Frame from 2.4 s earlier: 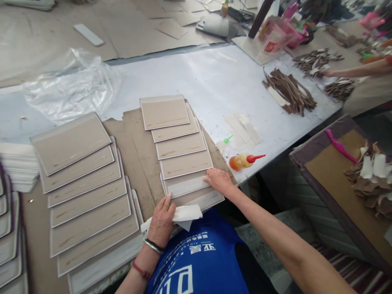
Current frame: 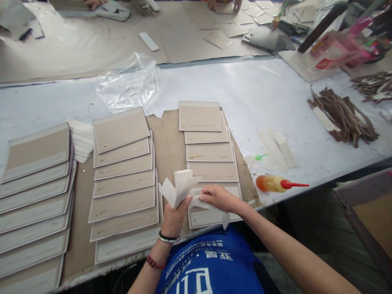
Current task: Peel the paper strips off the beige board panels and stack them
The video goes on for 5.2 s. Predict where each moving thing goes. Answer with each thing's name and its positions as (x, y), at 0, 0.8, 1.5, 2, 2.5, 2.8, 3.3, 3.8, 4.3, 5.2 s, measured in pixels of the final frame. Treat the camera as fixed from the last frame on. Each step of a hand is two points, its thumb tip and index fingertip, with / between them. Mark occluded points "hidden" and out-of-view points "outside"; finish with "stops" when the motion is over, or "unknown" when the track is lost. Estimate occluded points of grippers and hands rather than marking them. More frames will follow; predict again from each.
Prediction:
bunch of white paper strips: (179, 188) (195, 200) (197, 197) (198, 198) (197, 197) (197, 196) (183, 197) (171, 217) (169, 206) (177, 191)
white paper strip: (209, 204) (205, 176) (208, 174) (209, 175) (209, 175) (207, 174) (219, 175) stops
white paper strip: hidden hidden hidden hidden hidden hidden hidden hidden (187, 211) (198, 193)
left hand: (190, 197)/(189, 196) (189, 193)/(193, 196) (190, 192)/(192, 194) (190, 192)/(191, 194) (189, 192)/(191, 193) (190, 193)/(196, 195) (198, 206)/(200, 208) (183, 228)/(188, 221) (188, 213)/(187, 203) (195, 194)/(190, 190)
right hand: (200, 196)/(204, 201) (201, 172)/(203, 176) (230, 171)/(232, 174) (229, 173)/(231, 173) (228, 174)/(233, 172) (229, 171)/(231, 172) (195, 200)/(196, 202) (185, 214)/(191, 224) (191, 204)/(195, 213) (198, 183)/(204, 193)

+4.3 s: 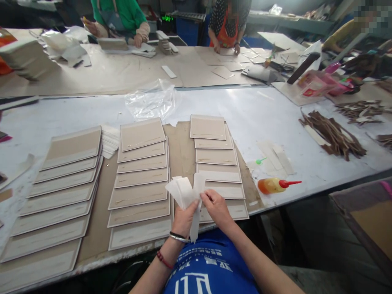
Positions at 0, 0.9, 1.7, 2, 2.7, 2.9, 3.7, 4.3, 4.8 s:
bunch of white paper strips: (183, 194) (188, 185) (184, 186) (186, 183) (206, 182) (205, 178) stops
white paper strip: (198, 200) (209, 178) (212, 182) (209, 187) (216, 153) (215, 150) (215, 151) (220, 151) (220, 152)
left hand: (200, 199)/(197, 195) (204, 188)/(199, 186) (199, 186)/(199, 190) (205, 186)/(200, 184) (198, 178)/(202, 178) (200, 173)/(201, 175) (199, 171)/(202, 173) stops
right hand: (202, 194)/(204, 202) (207, 179)/(212, 188) (208, 185)/(211, 190) (205, 192)/(205, 194) (210, 159)/(217, 161) (211, 157)/(217, 159) (208, 158)/(212, 162) (229, 157)/(232, 160) (229, 158)/(232, 160)

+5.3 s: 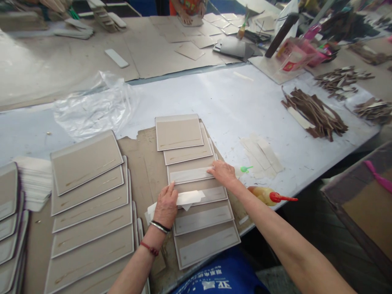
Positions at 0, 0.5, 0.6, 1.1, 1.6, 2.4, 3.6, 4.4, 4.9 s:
bunch of white paper strips: (183, 199) (183, 199) (183, 198) (180, 195) (169, 196) (164, 196) (178, 180) (179, 178) (178, 175)
white paper strip: hidden hidden hidden hidden hidden (185, 210) (182, 151) (184, 155) (181, 153)
left hand: (171, 197)/(177, 197) (172, 197)/(178, 198) (171, 197)/(178, 198) (172, 198)/(178, 197) (187, 199)/(188, 207) (185, 195)/(183, 194) (168, 176)/(173, 177) stops
right hand: (209, 170)/(214, 169) (211, 169)/(217, 166) (215, 169)/(219, 164) (213, 185)/(214, 173) (177, 198)/(180, 196) (187, 187)/(190, 192) (176, 154)/(182, 156) (175, 157)/(179, 159) (185, 158)/(187, 155)

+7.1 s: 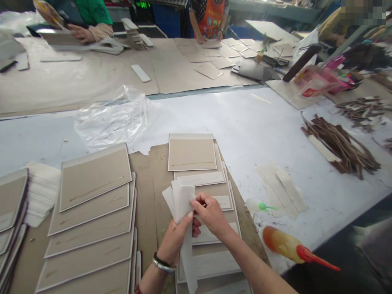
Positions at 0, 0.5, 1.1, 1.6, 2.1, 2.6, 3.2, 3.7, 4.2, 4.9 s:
bunch of white paper strips: (182, 206) (173, 205) (187, 202) (181, 188) stops
white paper strip: hidden (192, 216) (196, 169) (185, 165) (185, 164) (186, 166) (185, 165) (192, 164) (192, 164) (186, 165)
left hand: (196, 211)/(198, 221) (192, 205)/(188, 202) (177, 196)/(182, 192) (174, 179)/(177, 173) stops
right hand: (193, 200)/(198, 208) (195, 201)/(197, 215) (189, 161)/(194, 166) (178, 161)/(182, 164) (177, 162)/(181, 163) (178, 164)/(181, 163) (178, 165)/(181, 162) (211, 162)/(214, 164) (210, 163)/(212, 163) (196, 158)/(198, 163)

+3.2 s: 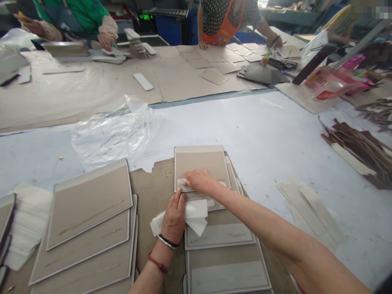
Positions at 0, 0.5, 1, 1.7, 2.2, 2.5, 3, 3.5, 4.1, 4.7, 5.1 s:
bunch of white paper strips: (190, 215) (191, 213) (192, 214) (191, 213) (176, 194) (153, 260) outside hidden outside outside outside
white paper strip: (193, 185) (201, 183) (201, 183) (194, 185) (204, 183) stops
left hand: (181, 206)/(186, 194) (181, 207)/(186, 192) (183, 207)/(187, 191) (183, 204)/(185, 191) (179, 204)/(182, 204) (181, 271)/(180, 259) outside unknown
right hand: (185, 184)/(187, 180) (223, 180)/(226, 182) (222, 181)/(224, 180) (205, 176)/(208, 182) unknown

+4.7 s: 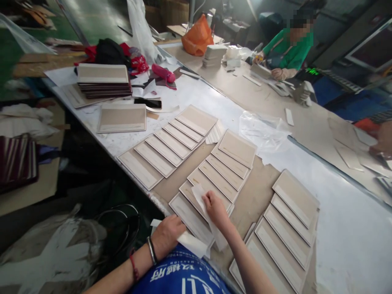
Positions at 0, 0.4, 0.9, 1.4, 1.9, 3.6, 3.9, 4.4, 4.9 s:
bunch of white paper strips: (187, 239) (186, 217) (189, 216) (190, 215) (188, 213) (188, 210) (191, 199) (179, 193) (180, 216)
white paper strip: (207, 212) (201, 209) (201, 210) (198, 209) (198, 206) stops
left hand: (183, 229)/(182, 235) (181, 207)/(183, 211) (183, 206)/(185, 210) (182, 205)/(185, 209) (180, 206)/(183, 209) (183, 209)/(185, 212) (203, 210)/(194, 217) (190, 206)/(185, 206) (178, 212)/(179, 217)
right hand: (204, 196)/(206, 201) (193, 193)/(194, 194) (195, 193)/(196, 195) (194, 193)/(195, 194) (215, 213)/(217, 217) (218, 222)/(221, 226) (204, 215)/(201, 212) (191, 200)/(186, 210) (206, 198)/(204, 203)

